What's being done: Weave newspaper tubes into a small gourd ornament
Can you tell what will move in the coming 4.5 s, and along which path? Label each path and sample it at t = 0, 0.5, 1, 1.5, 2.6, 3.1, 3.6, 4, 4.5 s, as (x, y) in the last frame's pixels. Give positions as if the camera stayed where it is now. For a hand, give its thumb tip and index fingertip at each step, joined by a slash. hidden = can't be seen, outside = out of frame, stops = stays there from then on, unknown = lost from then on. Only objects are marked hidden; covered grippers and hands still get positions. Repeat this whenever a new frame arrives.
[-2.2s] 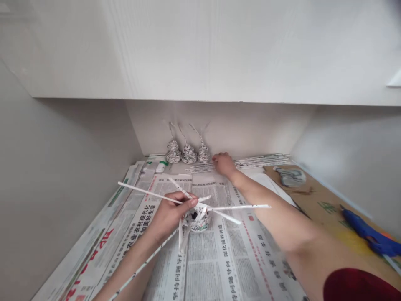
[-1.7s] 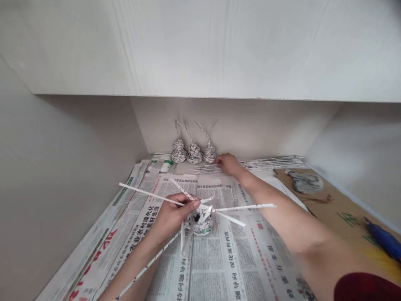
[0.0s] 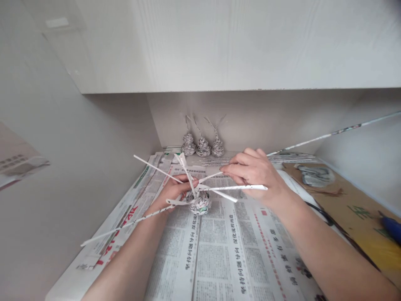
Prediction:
partly woven newspaper gourd with spokes: (199, 201) (200, 199) (200, 202) (199, 202) (200, 203) (204, 203) (206, 204) (206, 206) (206, 211)
long rolled newspaper tube: (300, 145) (296, 150) (293, 168) (289, 186) (289, 187) (291, 189) (292, 191) stops
left hand: (200, 183)/(200, 183) (203, 184)/(201, 184) (205, 185)/(204, 184) (204, 186)/(203, 183) (207, 188)/(206, 185) (212, 190)/(212, 190) (212, 191)/(213, 192) (213, 193)/(209, 199) (212, 193)/(209, 196)
right hand: (235, 171)/(228, 179) (226, 179)/(221, 182) (220, 184)/(223, 189) (229, 180)/(225, 182) (222, 184)/(218, 184) (214, 190)/(216, 192) (215, 191)/(218, 191) (219, 192)/(219, 196) (219, 192)/(226, 197)

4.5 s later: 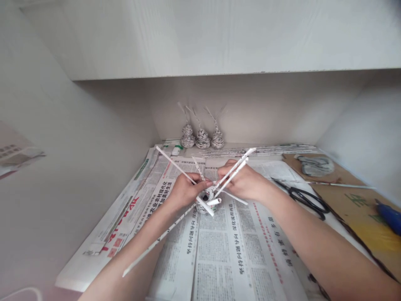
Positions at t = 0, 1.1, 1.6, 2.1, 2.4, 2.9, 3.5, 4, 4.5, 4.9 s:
partly woven newspaper gourd with spokes: (206, 200) (217, 211) (222, 212) (222, 213) (223, 217) (223, 218) (223, 216) (222, 215) (222, 211) (222, 208)
long rolled newspaper tube: (293, 181) (300, 178) (294, 180) (301, 184) (305, 174) (298, 125) (329, 170) (350, 172) (350, 187) (348, 197)
left hand: (212, 183)/(209, 186) (220, 187)/(219, 187) (225, 194)/(223, 191) (226, 194)/(223, 191) (230, 200)/(225, 197) (231, 201)/(223, 198) (228, 197)/(224, 197) (226, 197)/(223, 190) (226, 193)/(223, 190) (224, 189)/(221, 187)
right hand: (219, 182)/(226, 186) (226, 216)/(217, 205) (227, 197)/(229, 204) (281, 174)/(250, 179) (262, 178)/(254, 179) (269, 136)/(265, 139) (253, 179)/(255, 185) (246, 200)/(248, 201) (235, 202)/(232, 196) (231, 204)/(230, 198)

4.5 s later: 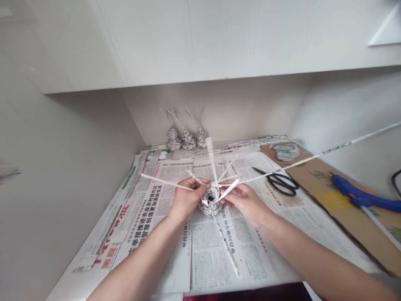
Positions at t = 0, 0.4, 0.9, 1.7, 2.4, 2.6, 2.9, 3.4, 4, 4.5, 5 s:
long rolled newspaper tube: (301, 162) (299, 169) (304, 178) (312, 177) (313, 174) (314, 175) (313, 179) (315, 179) (316, 176) (309, 179) (292, 180)
left hand: (212, 184)/(210, 183) (210, 181)/(207, 180) (212, 184)/(210, 182) (212, 195)/(214, 181) (211, 188)/(207, 181) (213, 186)/(209, 184) (211, 183)/(210, 184) (211, 183)/(206, 186) (217, 187)/(212, 186) (209, 181)/(203, 184) (211, 184)/(205, 187)
right hand: (220, 190)/(218, 187) (217, 193)/(216, 188) (214, 189)/(218, 183) (220, 184)/(224, 183) (213, 188)/(215, 181) (211, 189)/(213, 183) (212, 189)/(214, 185) (218, 188)/(217, 184) (218, 190)/(217, 184) (218, 192)/(215, 182) (218, 187)/(220, 189)

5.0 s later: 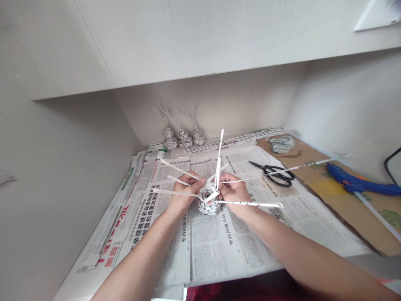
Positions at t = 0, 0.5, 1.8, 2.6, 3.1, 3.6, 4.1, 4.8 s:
partly woven newspaper gourd with spokes: (209, 199) (208, 202) (208, 204) (203, 200) (202, 195) (204, 197) (202, 198) (200, 200)
long rolled newspaper tube: (285, 171) (285, 177) (289, 180) (283, 171) (263, 158) (263, 161) (262, 160) (262, 163)
left hand: (207, 180)/(202, 183) (208, 182)/(205, 184) (212, 188)/(209, 183) (206, 182)/(203, 180) (199, 176)/(197, 176) (201, 180)/(203, 179) (201, 182)/(202, 178) (200, 180)/(201, 186)
right hand: (214, 182)/(216, 184) (211, 183)/(216, 187) (211, 184)/(217, 188) (211, 185)/(210, 187) (204, 177)/(205, 178) (206, 177)/(207, 180) (207, 181)/(207, 180) (206, 186)/(206, 184)

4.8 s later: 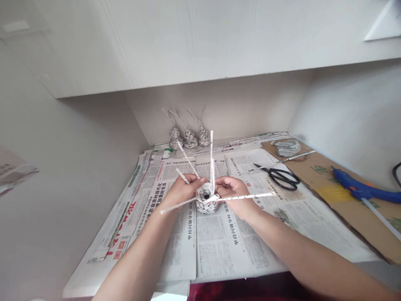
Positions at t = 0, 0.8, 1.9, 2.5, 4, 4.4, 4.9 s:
partly woven newspaper gourd with spokes: (207, 199) (207, 200) (213, 198) (220, 197) stops
long rolled newspaper tube: (269, 166) (269, 166) (269, 160) (307, 157) (290, 136) (304, 156) (305, 148)
left hand: (207, 180)/(207, 185) (213, 184)/(212, 185) (213, 180)/(210, 183) (210, 190)/(213, 178) (217, 183)/(214, 181) (214, 181)/(212, 182) (215, 180)/(214, 180)
right hand: (213, 185)/(212, 184) (219, 185)/(214, 182) (214, 180)/(212, 179) (219, 179)/(220, 178) (220, 177)/(219, 174) (219, 179)/(219, 178) (220, 177)/(223, 180)

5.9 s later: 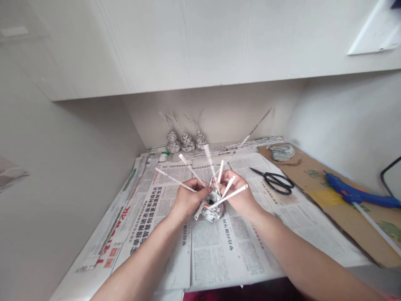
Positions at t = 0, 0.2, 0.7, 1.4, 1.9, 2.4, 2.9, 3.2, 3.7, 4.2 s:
partly woven newspaper gourd with spokes: (212, 207) (213, 206) (214, 206) (213, 205) (207, 208) (209, 211) (217, 216) (211, 202) (210, 200) (213, 202)
long rolled newspaper tube: (243, 143) (254, 147) (263, 132) (271, 155) (287, 160) (290, 164) (296, 155) (286, 162) (276, 170) (286, 160)
left hand: (213, 188)/(210, 190) (213, 188)/(210, 187) (214, 189)/(213, 188) (210, 188)/(212, 187) (212, 186)/(211, 185) (213, 187)/(211, 188) (217, 194)/(216, 191) (209, 183)/(207, 184) (212, 184)/(210, 185) (209, 193)/(210, 178)
right hand: (213, 184)/(218, 182) (217, 178)/(219, 177) (227, 170)/(228, 165) (217, 180)/(219, 184) (212, 187)/(220, 186) (214, 182)/(217, 184) (210, 183)/(214, 184) (218, 175)/(216, 175) (212, 182)/(214, 186) (213, 182)/(218, 187)

